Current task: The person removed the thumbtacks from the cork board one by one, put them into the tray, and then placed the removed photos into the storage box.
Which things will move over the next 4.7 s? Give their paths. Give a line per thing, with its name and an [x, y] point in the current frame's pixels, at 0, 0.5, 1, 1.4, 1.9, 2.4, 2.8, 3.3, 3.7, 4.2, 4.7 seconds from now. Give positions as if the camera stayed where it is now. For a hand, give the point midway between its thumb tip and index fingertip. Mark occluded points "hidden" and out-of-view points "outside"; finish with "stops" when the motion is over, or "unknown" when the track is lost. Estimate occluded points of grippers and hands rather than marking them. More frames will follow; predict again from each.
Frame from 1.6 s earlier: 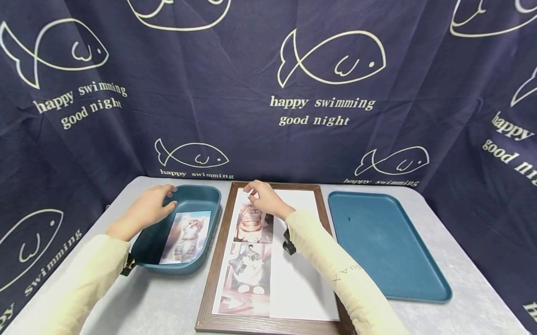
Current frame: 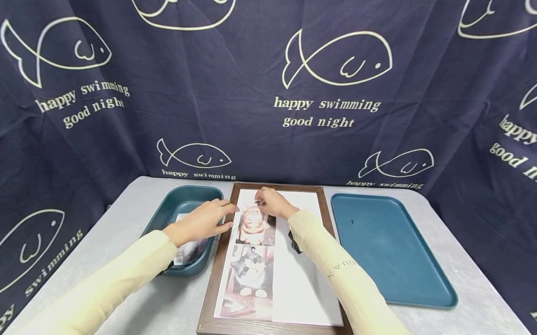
left hand: [239, 219] [245, 222] [249, 229] [251, 234] stops

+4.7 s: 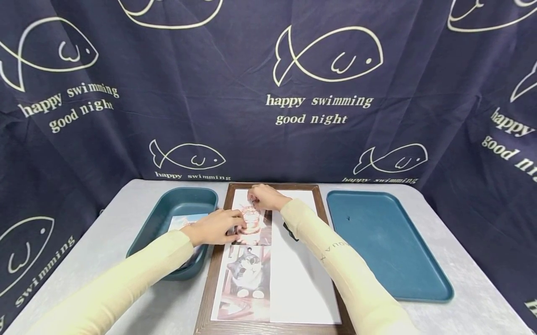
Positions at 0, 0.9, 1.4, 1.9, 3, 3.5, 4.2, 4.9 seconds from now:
small dark thumbtack: [253, 203] [252, 203] [253, 202] [252, 202] [252, 202] [252, 201] [255, 203] [272, 205]
right hand: [258, 203] [258, 203] [257, 203] [258, 203] [256, 202] [257, 201] [261, 203] [278, 204]

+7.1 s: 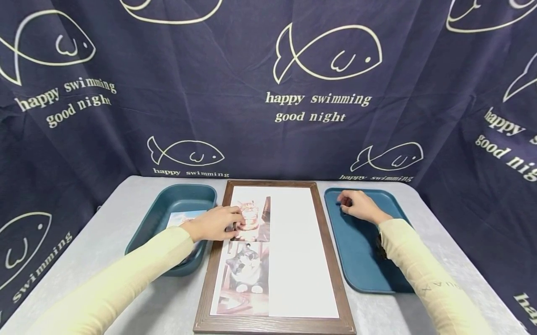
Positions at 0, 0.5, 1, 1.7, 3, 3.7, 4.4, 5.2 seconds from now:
right hand: [346, 205] [347, 206] [347, 204] [330, 197] [293, 202] [280, 202] [273, 199] [270, 199]

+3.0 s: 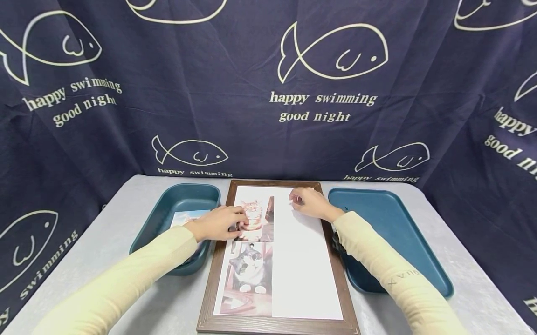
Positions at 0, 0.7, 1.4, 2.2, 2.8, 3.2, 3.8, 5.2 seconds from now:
left hand: [249, 231] [249, 231] [249, 230] [250, 231] [249, 230] [246, 222] [228, 210] [164, 202]
right hand: [297, 203] [284, 203] [277, 199] [274, 200] [274, 200] [274, 200] [273, 198] [274, 195]

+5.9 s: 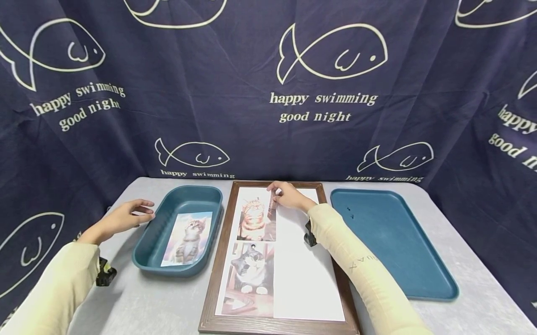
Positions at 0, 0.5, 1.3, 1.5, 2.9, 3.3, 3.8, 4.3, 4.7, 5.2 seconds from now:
orange cat photo: [257, 218] [256, 213] [250, 207] [246, 204] [189, 220] [184, 223] [185, 232] [186, 236] [186, 242] [186, 242]
right hand: [277, 195] [277, 191] [272, 186] [267, 185] [216, 195] [209, 198] [207, 204] stops

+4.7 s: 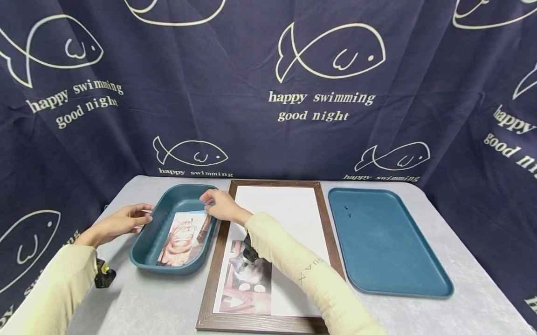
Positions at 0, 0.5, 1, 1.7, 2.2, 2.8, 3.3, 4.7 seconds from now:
left hand: [158, 216] [158, 216] [157, 211] [169, 203] [189, 206] [210, 219] [224, 233] [237, 267]
right hand: [207, 204] [206, 203] [217, 200] [240, 205] [250, 211] [254, 223] [256, 232] [256, 243]

